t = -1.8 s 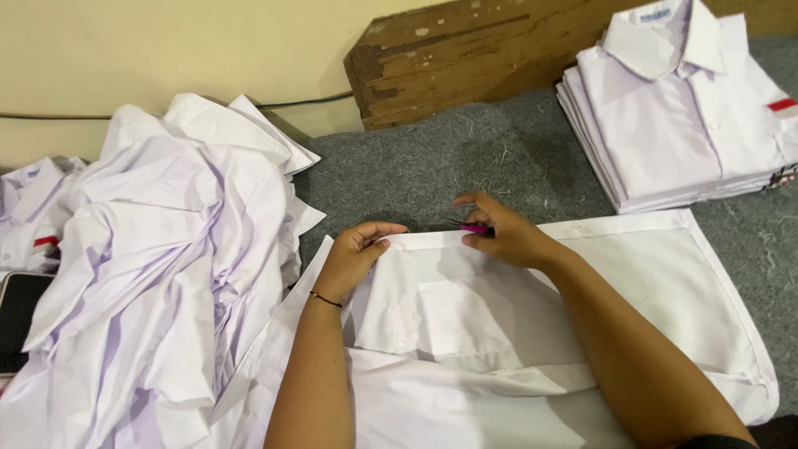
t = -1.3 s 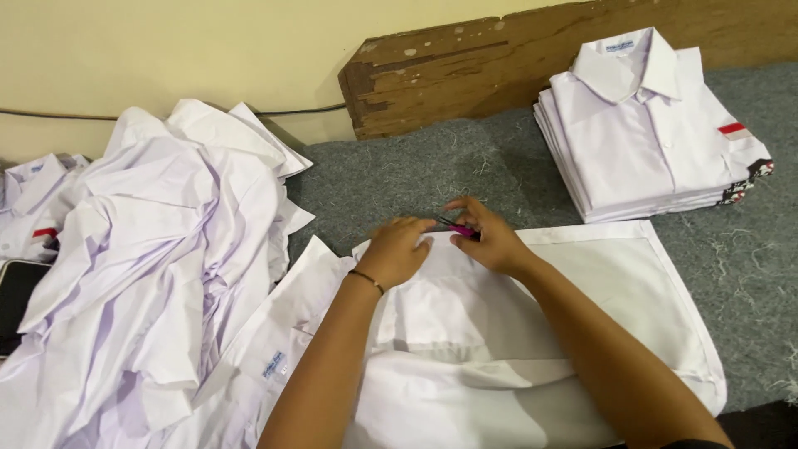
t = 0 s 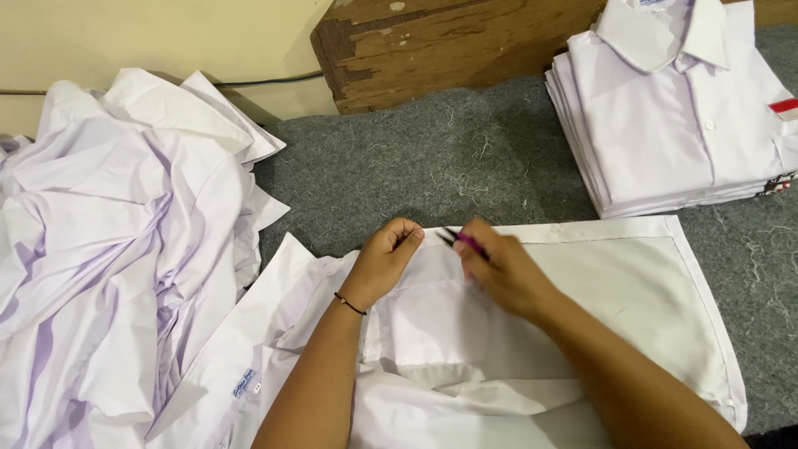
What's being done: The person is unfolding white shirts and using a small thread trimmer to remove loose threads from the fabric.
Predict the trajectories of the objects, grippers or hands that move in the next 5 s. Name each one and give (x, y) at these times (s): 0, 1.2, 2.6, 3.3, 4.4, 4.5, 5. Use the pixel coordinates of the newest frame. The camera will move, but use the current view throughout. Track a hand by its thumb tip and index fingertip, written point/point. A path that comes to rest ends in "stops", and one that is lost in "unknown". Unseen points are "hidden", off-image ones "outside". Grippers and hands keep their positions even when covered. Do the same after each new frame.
pink and black thread trimmer: (466, 243) (449, 256) (444, 261) (442, 259) (455, 271) (455, 270) (468, 260)
left hand: (417, 235)/(423, 237) (417, 232)/(427, 237) (416, 236)/(424, 240) (416, 235)/(423, 242) (427, 247)/(428, 239) (431, 248)/(434, 240) (420, 240)/(423, 234)
right hand: (459, 250)/(461, 257) (448, 260)/(446, 270) (446, 264)/(450, 272) (448, 267)/(449, 273) (452, 239)/(444, 268) (448, 241)/(445, 269) (466, 235)/(451, 251)

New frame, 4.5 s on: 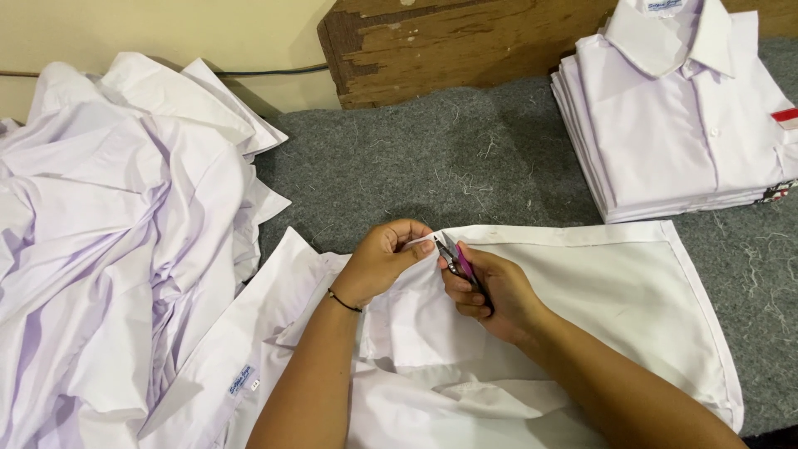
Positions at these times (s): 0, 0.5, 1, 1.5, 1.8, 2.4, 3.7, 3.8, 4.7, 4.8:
pink and black thread trimmer: (465, 269) (477, 259) (478, 244) (473, 249) (471, 252) (484, 231) (471, 244) stops
left hand: (440, 247)/(442, 239) (428, 238)/(431, 232) (436, 252)/(431, 221) (445, 252)/(441, 227) (444, 253)/(446, 243) (441, 249)/(441, 251) (434, 242)/(436, 245) (433, 241)/(435, 245) stops
right hand: (459, 240)/(455, 268) (476, 234)/(460, 250) (457, 250)/(456, 229) (454, 246)/(451, 242) (460, 249)/(456, 247) (467, 231)/(466, 228) (460, 248)/(464, 235) (459, 246)/(466, 234) (457, 245)/(460, 244) (457, 246)/(460, 244)

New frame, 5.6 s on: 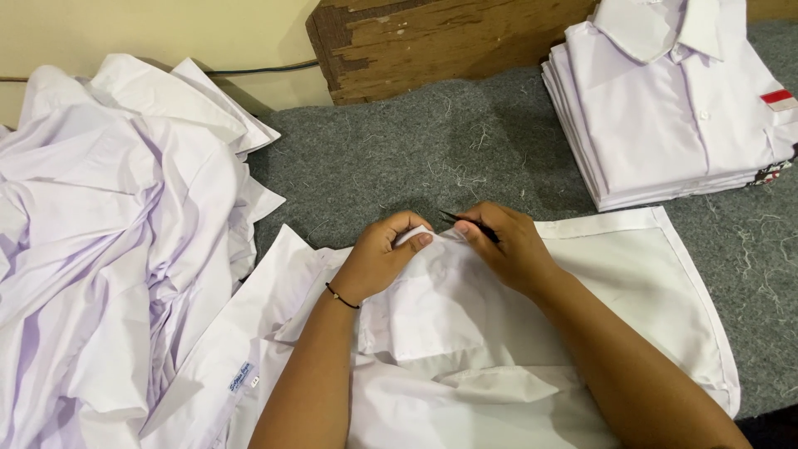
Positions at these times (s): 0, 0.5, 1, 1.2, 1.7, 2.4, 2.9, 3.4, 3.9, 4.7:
pink and black thread trimmer: (473, 226) (475, 230) (473, 228) (473, 227) (479, 225) (465, 235) (462, 235) (464, 238) (453, 235) (453, 238)
left hand: (429, 232)/(432, 232) (429, 231)/(433, 218) (434, 240)/(436, 220) (430, 241)/(435, 232) (426, 237)/(429, 223) (428, 234)/(432, 220) (431, 237)/(432, 218) (434, 235)/(432, 215) (434, 235)/(433, 215) (418, 228)/(427, 218)
right hand: (461, 220)/(461, 222) (453, 235)/(454, 208) (453, 229)/(452, 228) (453, 229)/(453, 229) (465, 228)/(469, 213) (459, 238)/(466, 243) (455, 237)/(462, 244) (453, 240)/(459, 243) (460, 229)/(454, 244) (457, 234)/(452, 246)

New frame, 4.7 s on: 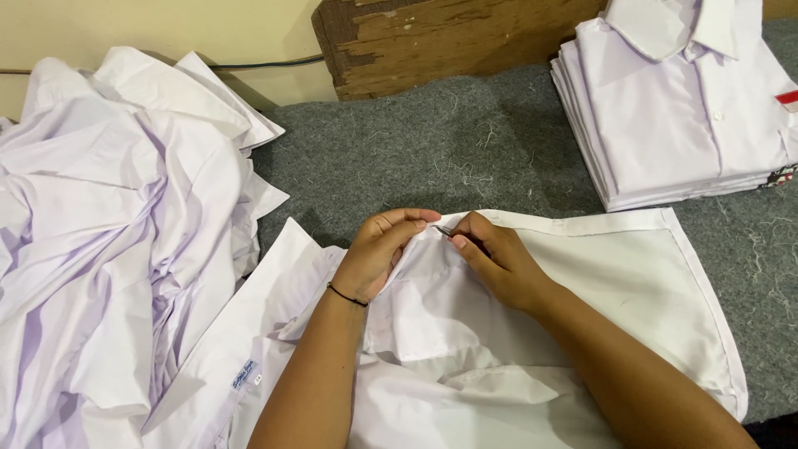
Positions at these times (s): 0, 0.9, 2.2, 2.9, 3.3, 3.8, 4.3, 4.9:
pink and black thread trimmer: (459, 238) (458, 244) (462, 282) (467, 277) (472, 241) (471, 246) (476, 247) (470, 245)
left hand: (424, 228)/(432, 218) (431, 225)/(433, 209) (438, 240)/(432, 206) (437, 240)/(433, 204) (432, 232)/(427, 209) (439, 240)/(432, 219) stops
right hand: (463, 234)/(458, 246) (452, 244)/(449, 242) (468, 255)/(442, 271) (467, 249)/(454, 268) (477, 238)/(461, 236) (447, 247)/(450, 232) (448, 244)/(452, 232) (455, 239)/(452, 239)

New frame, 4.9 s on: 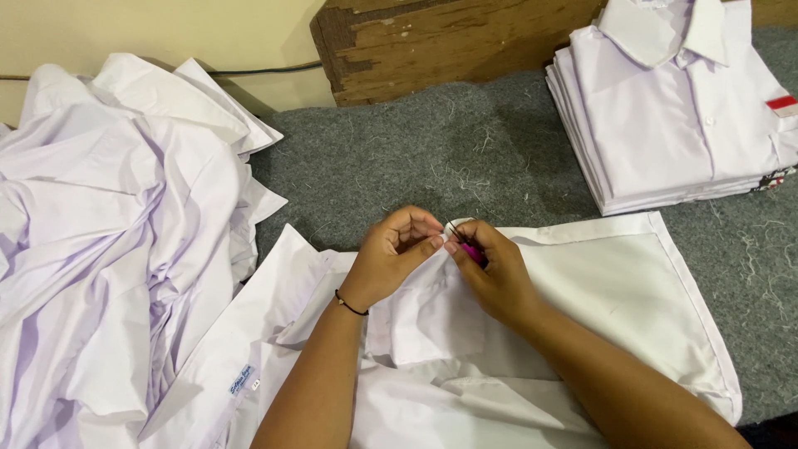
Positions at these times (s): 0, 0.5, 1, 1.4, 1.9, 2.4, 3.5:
pink and black thread trimmer: (469, 248) (469, 237) (484, 226) (473, 238) (490, 228) (477, 246) (478, 243)
left hand: (443, 242)/(439, 225) (446, 251)/(442, 235) (440, 246)/(438, 238) (440, 251)/(437, 245) (439, 244)/(437, 240) (440, 243)/(441, 237) (439, 248)/(439, 244)
right hand: (454, 242)/(451, 242) (453, 240)/(451, 242) (464, 229)/(461, 221) (451, 238)/(452, 234) (473, 220)/(467, 215) (456, 250)/(462, 234) (456, 248)/(462, 241)

